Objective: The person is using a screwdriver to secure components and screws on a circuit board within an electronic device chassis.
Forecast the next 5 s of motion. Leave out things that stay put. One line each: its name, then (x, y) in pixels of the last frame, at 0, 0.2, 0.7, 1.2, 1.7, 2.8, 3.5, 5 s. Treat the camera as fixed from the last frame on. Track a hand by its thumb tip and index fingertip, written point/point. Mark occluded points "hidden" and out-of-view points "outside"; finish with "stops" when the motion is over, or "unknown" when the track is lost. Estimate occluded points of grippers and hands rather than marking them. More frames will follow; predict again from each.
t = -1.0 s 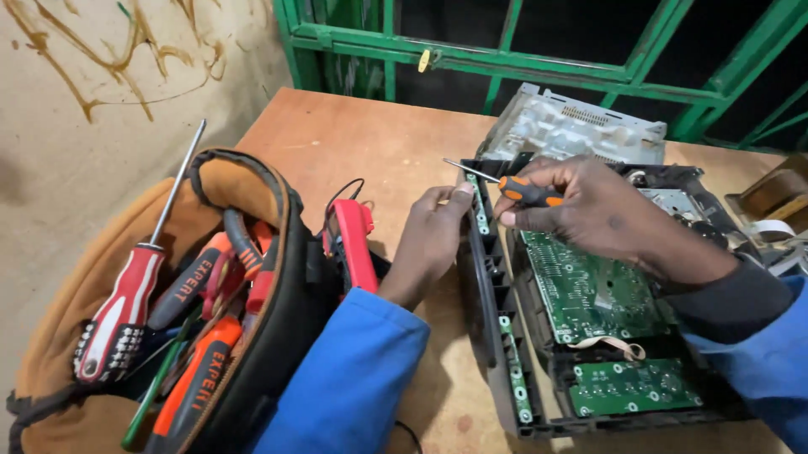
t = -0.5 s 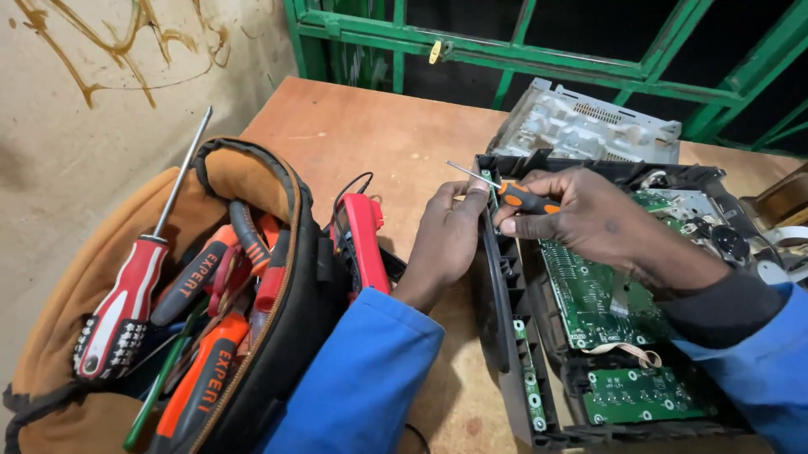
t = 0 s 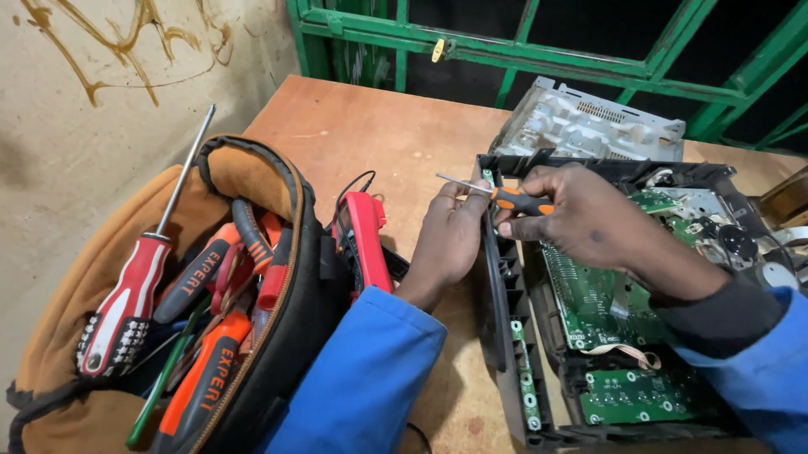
small orange and grey screwdriver: (506, 198) (519, 186) (512, 180) (505, 185) (507, 187) (605, 164) (589, 167) (542, 163)
left hand: (483, 187)/(484, 194) (487, 183)/(486, 188) (489, 184)/(486, 186) (487, 184)/(488, 187) (486, 180)/(487, 186) (509, 231)/(492, 177) (509, 227)/(496, 177) (507, 228)/(485, 175)
right hand: (506, 238)/(511, 232) (506, 227)/(513, 221) (502, 222)/(505, 218) (493, 221)/(498, 212) (490, 221)/(493, 210) (587, 172)/(609, 149) (572, 176)/(590, 150) (536, 125)/(552, 136)

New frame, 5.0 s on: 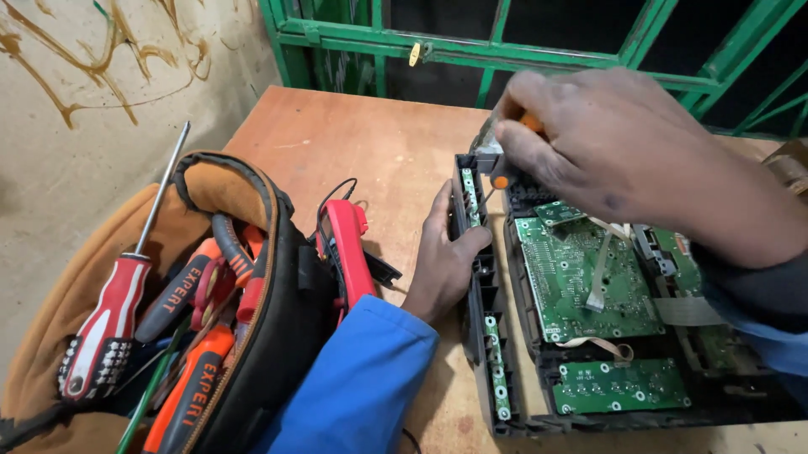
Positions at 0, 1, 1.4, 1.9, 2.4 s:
small orange and grey screwdriver: (509, 164) (531, 171) (521, 167) (528, 166) (519, 160)
left hand: (485, 228)/(462, 176) (486, 235)/(462, 172) (489, 234)/(478, 174) (483, 235)/(462, 176) (486, 238)/(484, 180)
right hand: (499, 128)/(517, 137) (497, 151)/(545, 155) (490, 139)/(538, 155) (528, 116)/(546, 126) (510, 154)/(534, 136)

